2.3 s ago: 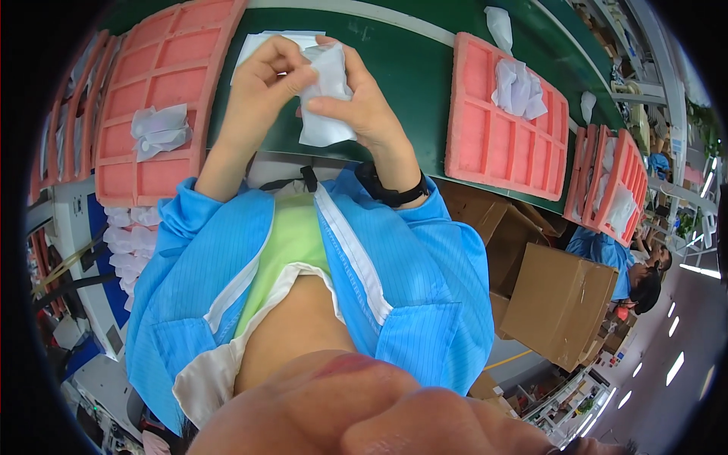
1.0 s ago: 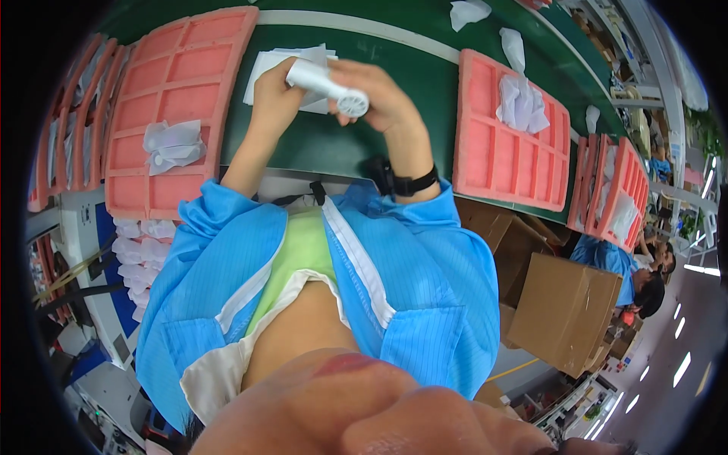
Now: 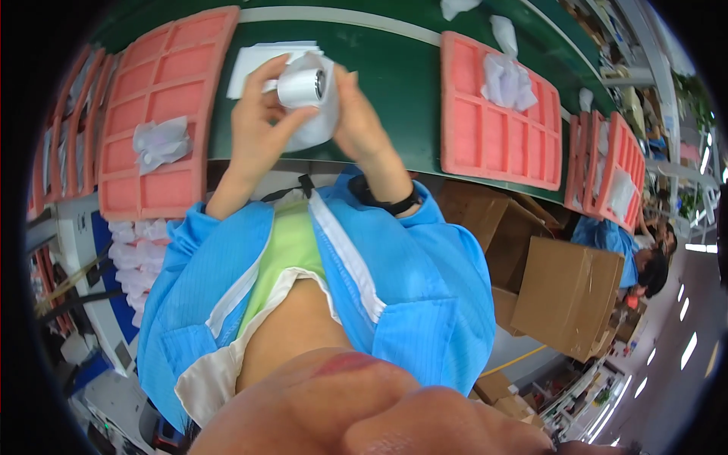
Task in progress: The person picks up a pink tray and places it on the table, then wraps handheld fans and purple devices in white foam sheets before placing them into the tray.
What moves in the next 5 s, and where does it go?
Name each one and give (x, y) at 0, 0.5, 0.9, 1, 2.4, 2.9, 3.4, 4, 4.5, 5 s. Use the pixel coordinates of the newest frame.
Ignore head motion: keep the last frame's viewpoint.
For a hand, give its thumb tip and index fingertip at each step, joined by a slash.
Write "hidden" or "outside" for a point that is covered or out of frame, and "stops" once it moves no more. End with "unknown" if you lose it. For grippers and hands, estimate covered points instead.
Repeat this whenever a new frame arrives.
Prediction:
white handheld fan: (300, 88) (293, 113) outside (453, 0) stops
white foam sleeve: (315, 117) (294, 119) outside (453, 0) stops
mint green handheld fan: hidden outside outside outside (301, 89) (362, 98) (367, 137) (350, 150) (375, 127) (598, 222)
white foam sleeve: hidden hidden (274, 72) (274, 72) (268, 72) (327, 78) (358, 105) (347, 149) (369, 125) (588, 216)
left hand: (318, 110)/(303, 73) (269, 72)/(265, 68) (303, 81)/(293, 71) (309, 83)/(298, 73) (283, 69)/(282, 64) (326, 126)/(325, 121) (349, 137)/(365, 110) (325, 129)/(326, 123) (331, 133)/(330, 127) (340, 156)/(349, 133)
right hand: (344, 74)/(311, 59) (290, 109)/(288, 66) outside outside (315, 73)/(305, 70) (353, 90)/(374, 75) (377, 119)/(370, 116) (349, 134)/(348, 102) (367, 120)/(380, 107) (587, 212)/(599, 217)

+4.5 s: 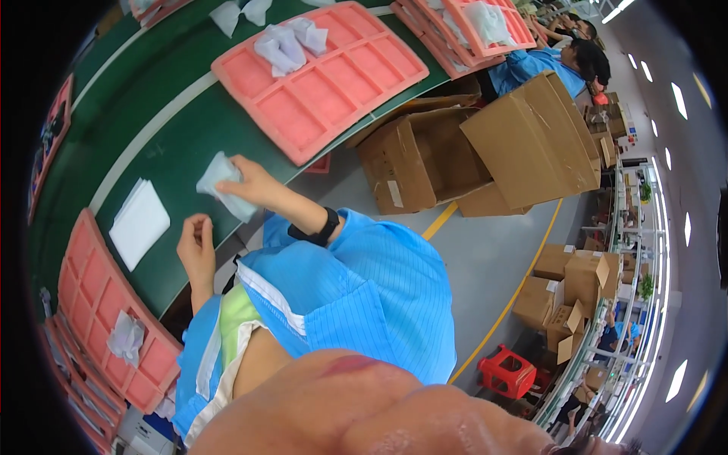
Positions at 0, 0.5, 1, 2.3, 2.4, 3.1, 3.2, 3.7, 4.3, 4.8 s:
mint green handheld fan: (229, 188) (485, 67) (483, 16) hidden hidden hidden hidden hidden hidden hidden
white foam sleeve: (229, 188) (478, 70) (479, 18) hidden hidden hidden hidden hidden hidden hidden
lavender handheld fan: hidden hidden hidden hidden hidden (53, 280) (56, 279) (81, 193) (199, 165) (189, 164)
mint green handheld fan: hidden hidden hidden hidden hidden (47, 271) (50, 271) (71, 185) (187, 161) (186, 156)
left hand: (208, 223)/(204, 219) (232, 229)/(219, 210) (237, 230)/(220, 211) unknown
right hand: (218, 190)/(223, 168) (473, 68)/(490, 61) (464, 18)/(476, 11) (271, 162)/(264, 162) (259, 171)/(251, 173) (254, 191)/(247, 193) (268, 193)/(261, 194) (222, 187)/(216, 183) (203, 173)/(194, 141) (198, 169)/(197, 147)

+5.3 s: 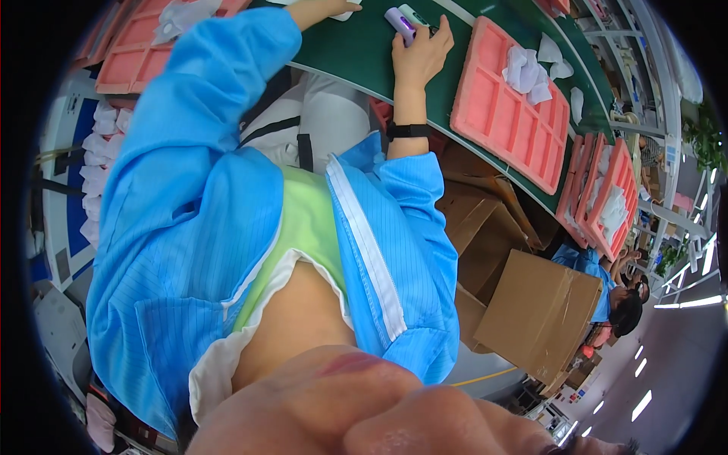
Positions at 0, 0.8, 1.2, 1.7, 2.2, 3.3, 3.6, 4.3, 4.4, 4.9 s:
lavender handheld fan: (402, 25) (340, 13) (381, 11) (353, 4) (376, 36) (482, 93) stops
white foam sleeve: hidden outside outside (367, 18) (375, 37) (482, 93) stops
mint green handheld fan: (416, 19) (416, 19) (416, 19) (416, 19) (416, 19) (407, 21) (365, 11) (431, 39) (438, 40) (443, 25)
white foam sleeve: hidden hidden hidden hidden hidden outside outside (401, 0) outside (445, 73)
left hand: (355, 6)/outside (332, 1)/(332, 2) (360, 24)/(360, 10) (368, 24)/outside (345, 6)/outside (333, 8)/(327, 7) (339, 5)/(344, 2) (378, 40)/(385, 32) (382, 39)/(393, 32) (430, 66)/(450, 32)
right hand: (398, 34)/(414, 29) (352, 7)/(348, 4) (373, 5)/(389, 9) (397, 3)/outside (377, 34)/(395, 12) (402, 33)/(415, 37) (380, 9)/(357, 9) (405, 34)/(433, 33) (412, 39)/(442, 38) (485, 68)/(480, 43)

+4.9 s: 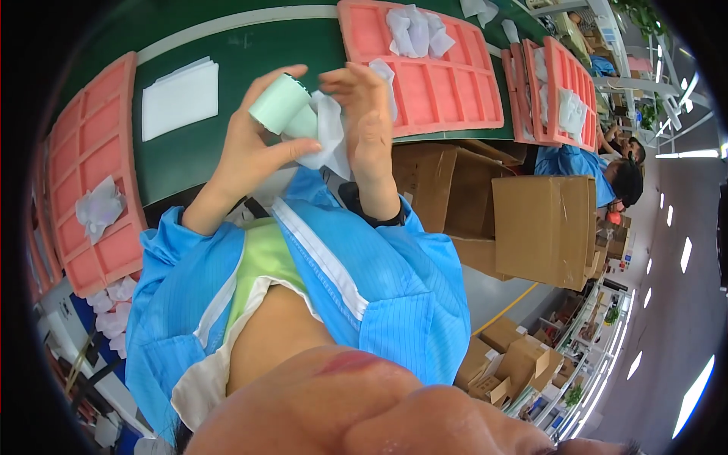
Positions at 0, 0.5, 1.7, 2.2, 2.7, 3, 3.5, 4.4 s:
mint green handheld fan: (287, 110) (282, 117) (281, 171) (455, 98) (674, 175) (603, 97) hidden hidden
white foam sleeve: (325, 134) (289, 141) (283, 170) (458, 98) (674, 175) (603, 97) hidden hidden
left hand: (309, 132)/(306, 81) (287, 126)/(293, 77) (273, 133)/(263, 139) (237, 128)/(227, 135) (217, 125)/(211, 132) (209, 135)/(205, 143) (205, 134)/(201, 143) (219, 135)/(211, 143)
right hand: (356, 113)/(342, 71) (303, 122)/(290, 85) (304, 137)/(270, 142) (461, 100)/(472, 75) (678, 164)/(680, 170) (641, 159)/(651, 164) (565, 66)/(578, 63) outside

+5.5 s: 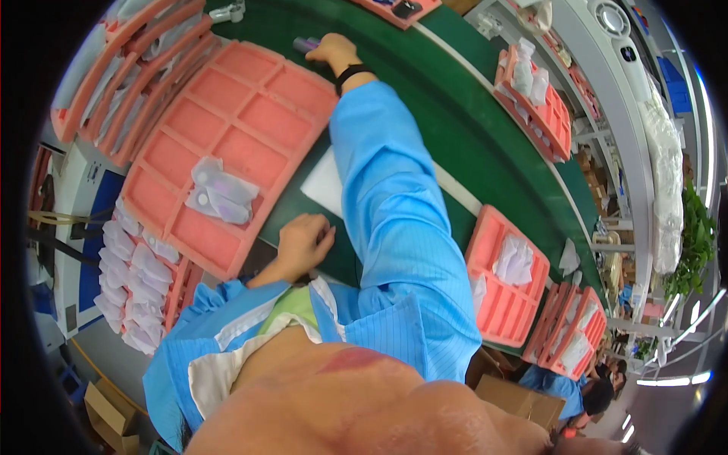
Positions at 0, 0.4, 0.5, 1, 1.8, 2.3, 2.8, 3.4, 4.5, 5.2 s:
gray and purple handheld fan: (306, 47) (429, 146) (429, 181) (419, 203) (417, 246) (382, 230) (351, 276) (184, 222) (197, 208) (197, 208)
white foam sleeve: hidden hidden hidden (345, 177) (399, 227) (385, 257) (352, 278) (184, 222) (197, 208) (197, 208)
gray and purple handheld fan: (314, 42) (441, 150) (441, 185) (436, 208) (437, 218) (437, 218) (437, 218) (437, 218) (435, 205) (389, 223)
left hand: (335, 231)/(326, 232) (342, 224)/(336, 220) (357, 220)/(354, 210) (370, 194)/(363, 188) (391, 267)/(399, 260) (394, 259)/(396, 232) (334, 260)/(331, 247) (179, 228)/(166, 216) (368, 220)/(369, 203) (369, 199)/(364, 194)
right hand: (315, 57)/(330, 46) (418, 160)/(440, 145) (421, 195)/(442, 183) (417, 216)/(436, 206) (412, 231)/(425, 231) (432, 246)/(404, 211) (340, 282)/(347, 228) (188, 228)/(182, 209) (422, 219)/(431, 213) (405, 224)/(390, 203)

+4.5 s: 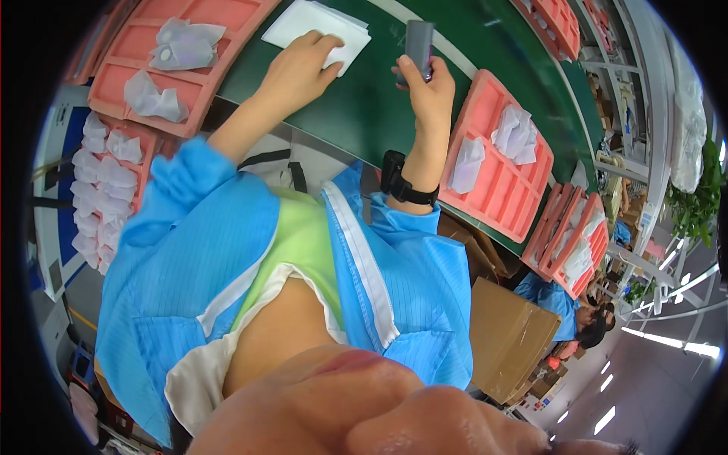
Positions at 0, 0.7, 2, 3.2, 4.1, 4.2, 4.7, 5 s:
gray and purple handheld fan: (417, 51) (361, 63) (329, 62) (147, 108) stops
white foam sleeve: (316, 34) (317, 32) (323, 88) (147, 108) stops
pair of white handheld fans: hidden hidden hidden hidden outside outside (403, 37) (404, 38)
left hand: (336, 62)/(337, 44) (337, 43)/(332, 40) (326, 83)/(328, 45) (130, 112)/(121, 104) (102, 127)/(87, 124) (95, 146)/(76, 148) (307, 76)/(313, 57) (346, 50)/(344, 40)
right hand: (402, 61)/(414, 60) (379, 55)/(362, 44) (376, 59)/(345, 36) (162, 21)/outside outside outside (393, 54)/(417, 39) (400, 50)/(421, 42)

